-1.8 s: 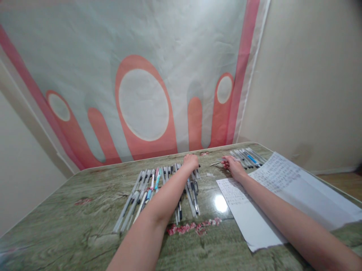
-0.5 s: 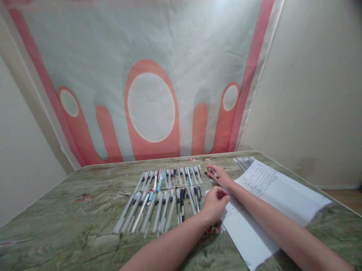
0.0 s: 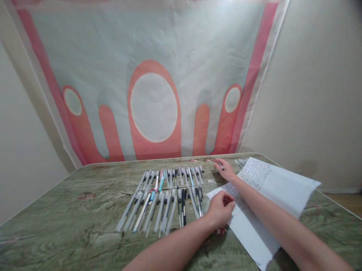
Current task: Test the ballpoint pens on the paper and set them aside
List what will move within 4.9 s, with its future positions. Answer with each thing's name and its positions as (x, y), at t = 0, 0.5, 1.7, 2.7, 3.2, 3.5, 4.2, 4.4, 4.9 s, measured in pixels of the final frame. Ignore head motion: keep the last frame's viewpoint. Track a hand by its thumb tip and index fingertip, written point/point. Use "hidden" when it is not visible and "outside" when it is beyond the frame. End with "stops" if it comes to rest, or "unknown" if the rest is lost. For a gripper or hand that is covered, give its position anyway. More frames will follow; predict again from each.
sheet of paper with handwriting: (266, 207) (277, 237) (287, 232) stops
clear ballpoint pen with black end: (219, 165) (255, 169) (216, 187) (216, 188) (216, 188) (217, 188) (218, 189) (218, 189) (218, 177)
left hand: (234, 205)/(234, 202) (246, 223)/(250, 221) (198, 169)/(199, 174) (200, 171)/(201, 176) (200, 171)/(201, 176) (200, 171)/(202, 176) (201, 172)/(203, 177) (202, 172)/(204, 177) (200, 171)/(202, 173)
right hand: (217, 164)/(214, 162) (250, 166)/(249, 161) (211, 186)/(208, 180) (210, 186)/(207, 181) (210, 186)/(207, 182) (210, 187)/(208, 182) (211, 187)/(208, 182) (211, 187)/(209, 183) (214, 176)/(210, 172)

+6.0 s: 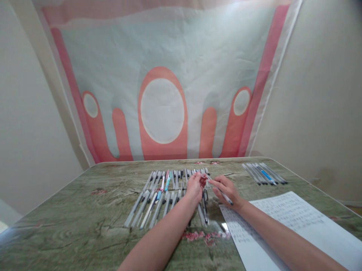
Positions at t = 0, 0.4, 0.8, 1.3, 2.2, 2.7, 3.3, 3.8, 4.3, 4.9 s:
clear ballpoint pen with black end: (219, 190) (222, 193) (222, 191) (220, 193) (220, 170) (244, 169) (249, 169) (251, 173) stops
left hand: (201, 172)/(202, 173) (202, 172)/(202, 174) (206, 174)/(204, 174) (207, 175)/(205, 176) (221, 185)/(216, 176) (249, 235)/(240, 211) (249, 235)/(241, 211) (253, 237)/(242, 213) (225, 204)/(218, 208) (214, 191)/(207, 193)
right hand: (215, 190)/(209, 182) (215, 190)/(210, 186) (215, 189)/(210, 184) (214, 189)/(207, 185) (220, 176)/(223, 181) (245, 173)/(249, 174) (253, 174)/(257, 173) (213, 176)/(214, 176) (209, 181)/(211, 182) (215, 185)/(218, 184)

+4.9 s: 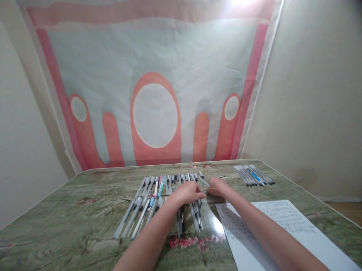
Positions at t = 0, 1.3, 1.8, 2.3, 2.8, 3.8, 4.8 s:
clear ballpoint pen with black grip: (205, 180) (205, 177) (197, 174) (172, 168) (175, 168) (187, 173) (186, 174)
left hand: (206, 196)/(200, 198) (206, 187)/(202, 184) (199, 174)/(199, 177) (173, 167)/(174, 167) (178, 167)/(179, 167) (187, 173)/(189, 173) (187, 173)/(187, 173)
right hand: (209, 189)/(211, 188) (211, 185)/(213, 189) (207, 187)/(208, 188) (211, 184)/(210, 182) (210, 183)/(210, 182) (206, 181)/(201, 175) (210, 183)/(206, 182)

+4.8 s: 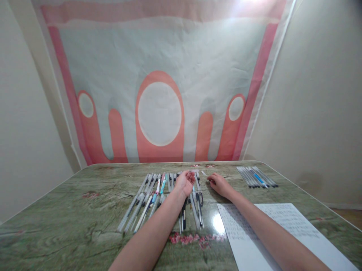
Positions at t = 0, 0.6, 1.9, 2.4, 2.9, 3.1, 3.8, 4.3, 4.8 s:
clear ballpoint pen with black grip: (189, 172) (190, 173) (191, 172) (191, 173) (191, 173) (191, 174) (192, 174) (196, 173) (217, 165)
left hand: (189, 171)/(190, 171) (191, 172)/(191, 172) (194, 171)/(193, 171) (193, 173)/(191, 172) (193, 173)/(192, 172) (194, 174)/(192, 173) (195, 173)/(193, 173) (196, 173)/(194, 172) (235, 209)/(230, 198)
right hand: (212, 182)/(208, 181) (206, 175)/(204, 172) (206, 172)/(205, 178) (204, 175)/(205, 176) (206, 175)/(206, 177) (205, 175)/(206, 180) (206, 174)/(206, 180) (207, 172)/(207, 180) (217, 162)/(210, 164)

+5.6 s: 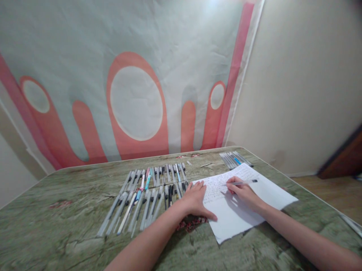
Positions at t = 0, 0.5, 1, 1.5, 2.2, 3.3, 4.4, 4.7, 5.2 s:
sheet of paper with handwriting: (243, 199) (251, 195) stops
clear ballpoint pen with black grip: (240, 183) (241, 189) (240, 189) (241, 188) (240, 189) (243, 183) (213, 164) stops
right hand: (229, 185)/(229, 186) (230, 190)/(233, 195) (231, 191)/(233, 195) (231, 191)/(233, 195) (230, 191)/(233, 194) (231, 186)/(234, 191) (211, 162)/(211, 163) stops

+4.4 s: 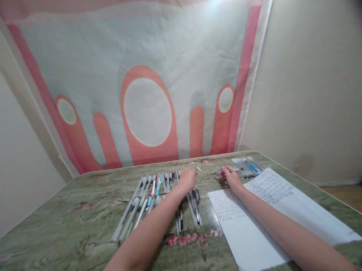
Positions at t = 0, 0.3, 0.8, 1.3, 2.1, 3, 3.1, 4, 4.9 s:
clear ballpoint pen with black grip: (225, 170) (225, 170) (226, 171) (226, 171) (225, 171) (225, 171) (225, 172) (216, 186) (213, 188)
left hand: (197, 178)/(198, 176) (194, 174)/(195, 175) (199, 176)/(199, 175) (193, 172)/(193, 172) (192, 170)/(193, 170) (194, 172)/(193, 172) (194, 173)/(193, 172) (204, 176)/(203, 176) (197, 173)/(200, 177)
right hand: (223, 168)/(222, 169) (223, 168)/(222, 170) (223, 168)/(222, 170) (222, 168)/(221, 170) (222, 168)/(221, 170) (222, 168)/(221, 170) (222, 168)/(221, 170) (212, 183)/(208, 178) (209, 188)/(206, 184)

